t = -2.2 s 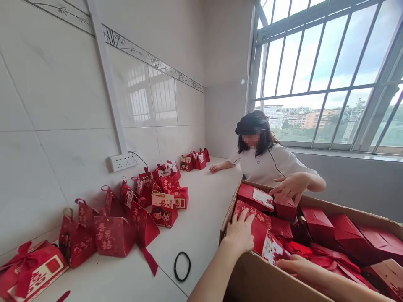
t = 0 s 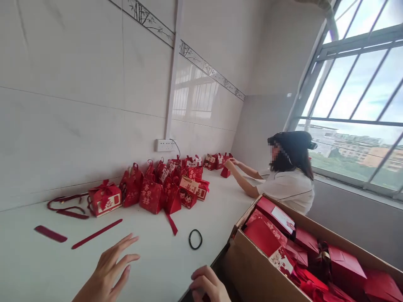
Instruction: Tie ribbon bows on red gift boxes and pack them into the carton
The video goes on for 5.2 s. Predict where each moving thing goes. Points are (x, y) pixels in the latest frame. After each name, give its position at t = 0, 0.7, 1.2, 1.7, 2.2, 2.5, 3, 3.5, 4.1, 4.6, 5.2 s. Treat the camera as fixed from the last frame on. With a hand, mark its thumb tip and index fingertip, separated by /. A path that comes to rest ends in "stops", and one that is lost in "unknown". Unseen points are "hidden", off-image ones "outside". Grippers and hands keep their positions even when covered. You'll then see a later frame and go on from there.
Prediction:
red house-shaped gift box with bow: hidden outside outside (109, 247) (135, 255) (136, 252) (132, 257) (149, 246) (158, 242) stops
left hand: (130, 265)/(142, 254) outside outside (121, 263)/(68, 259) (133, 284)/(101, 273) (108, 234)/(107, 250) (125, 235)/(115, 254) (136, 235)/(133, 238) (143, 235)/(137, 253) (131, 236)/(129, 252) (138, 232)/(144, 229)
right hand: (199, 288)/(192, 289) outside outside (143, 268)/(147, 254) (160, 245)/(153, 246) (163, 223)/(162, 238) (146, 228)/(151, 241) (166, 220)/(171, 233) (172, 223)/(176, 235) (196, 210)/(193, 210) (169, 265)/(170, 221)

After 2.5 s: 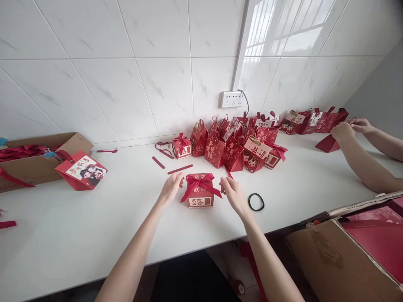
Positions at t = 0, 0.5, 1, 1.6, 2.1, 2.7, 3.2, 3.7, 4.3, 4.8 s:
red house-shaped gift box with bow: (200, 190) (198, 193) (210, 190) (217, 189) (216, 189) (217, 189) (277, 220) hidden hidden hidden
left hand: (182, 172)/(182, 181) (192, 177)/(187, 186) (200, 178)/(198, 179) (205, 180)/(201, 190) (196, 178)/(196, 188) (201, 177)/(205, 175) (207, 176)/(212, 179) (267, 226)/(274, 222) (254, 213)/(256, 211) (251, 214)/(253, 212)
right hand: (222, 177)/(220, 188) (207, 176)/(211, 187) (224, 175)/(228, 186) (230, 179)/(233, 190) (260, 176)/(255, 174) (225, 209)/(228, 176) (270, 235)/(313, 209) unknown

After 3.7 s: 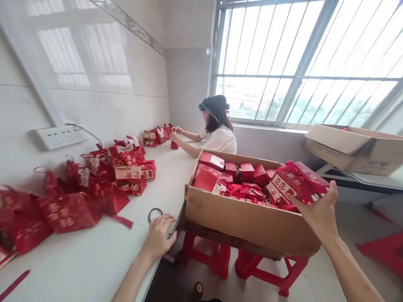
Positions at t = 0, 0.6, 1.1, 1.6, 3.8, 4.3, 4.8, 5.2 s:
red house-shaped gift box with bow: (298, 186) (267, 173) (268, 185) (271, 183) hidden hidden hidden hidden
left hand: (174, 228)/(176, 220) (163, 230)/(165, 226) (162, 233)/(164, 229) (164, 232)/(165, 228) (172, 245)/(175, 239) unknown
right hand: (286, 190)/(335, 178) (260, 176)/(273, 171) (263, 181)/(277, 180) (271, 180)/(284, 179) (191, 223)/(190, 218) unknown

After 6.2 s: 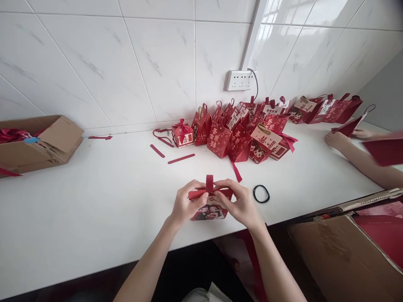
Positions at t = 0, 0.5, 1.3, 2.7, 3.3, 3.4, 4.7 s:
red gift box with cartoon wedding couple: (209, 206) (205, 206) (224, 217) (263, 242) (245, 208) stops
left hand: (207, 192)/(209, 191) (209, 195)/(211, 176) (233, 187)/(228, 190) (253, 172)/(248, 185) (246, 173)/(238, 182) (247, 173)/(237, 182) (247, 160)/(245, 172)
right hand: (218, 192)/(214, 186) (214, 192)/(211, 193) (221, 205)/(227, 191) (249, 195)/(255, 203) (249, 177)/(250, 180) (249, 177)/(253, 177) (245, 179)/(248, 182)

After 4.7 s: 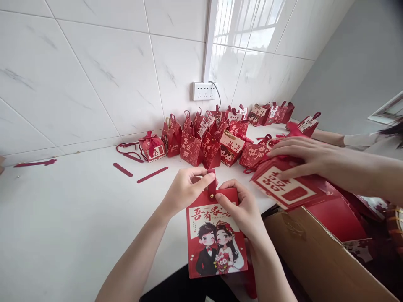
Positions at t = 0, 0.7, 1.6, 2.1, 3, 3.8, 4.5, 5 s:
red gift box with cartoon wedding couple: (215, 234) (210, 182) (211, 183) (231, 184) (346, 218) (370, 211) outside outside
left hand: (215, 173)/(216, 185) (204, 173)/(200, 156) (202, 166)/(204, 170) (205, 165)/(211, 172) (236, 208)/(234, 214) (236, 208)/(234, 211) (234, 209)/(234, 217) (206, 219)/(207, 227)
right hand: (216, 192)/(220, 193) (222, 185)/(221, 177) (224, 194)/(224, 180) (248, 196)/(247, 183) (341, 240)/(389, 242) (359, 234)/outside unknown

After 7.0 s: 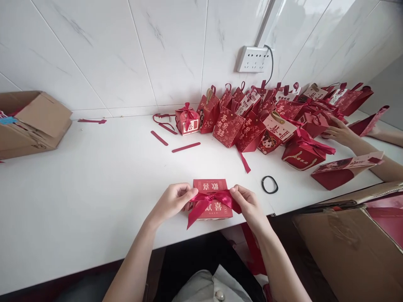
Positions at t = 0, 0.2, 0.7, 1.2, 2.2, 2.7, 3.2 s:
red bow gift box with cord handle: (211, 200) (212, 198) (212, 198) (212, 198) (228, 200) (232, 198) (233, 199)
left hand: (199, 190)/(188, 202) (198, 189)/(188, 201) (195, 190)/(187, 204) (189, 186)/(189, 196) (228, 194)/(216, 181) (231, 194)/(220, 181) (234, 199)/(221, 182)
right hand: (230, 186)/(235, 201) (229, 185)/(237, 201) (229, 189)/(233, 202) (242, 191)/(237, 210) (240, 219)/(247, 238) (241, 231)/(250, 251) (245, 196)/(255, 209)

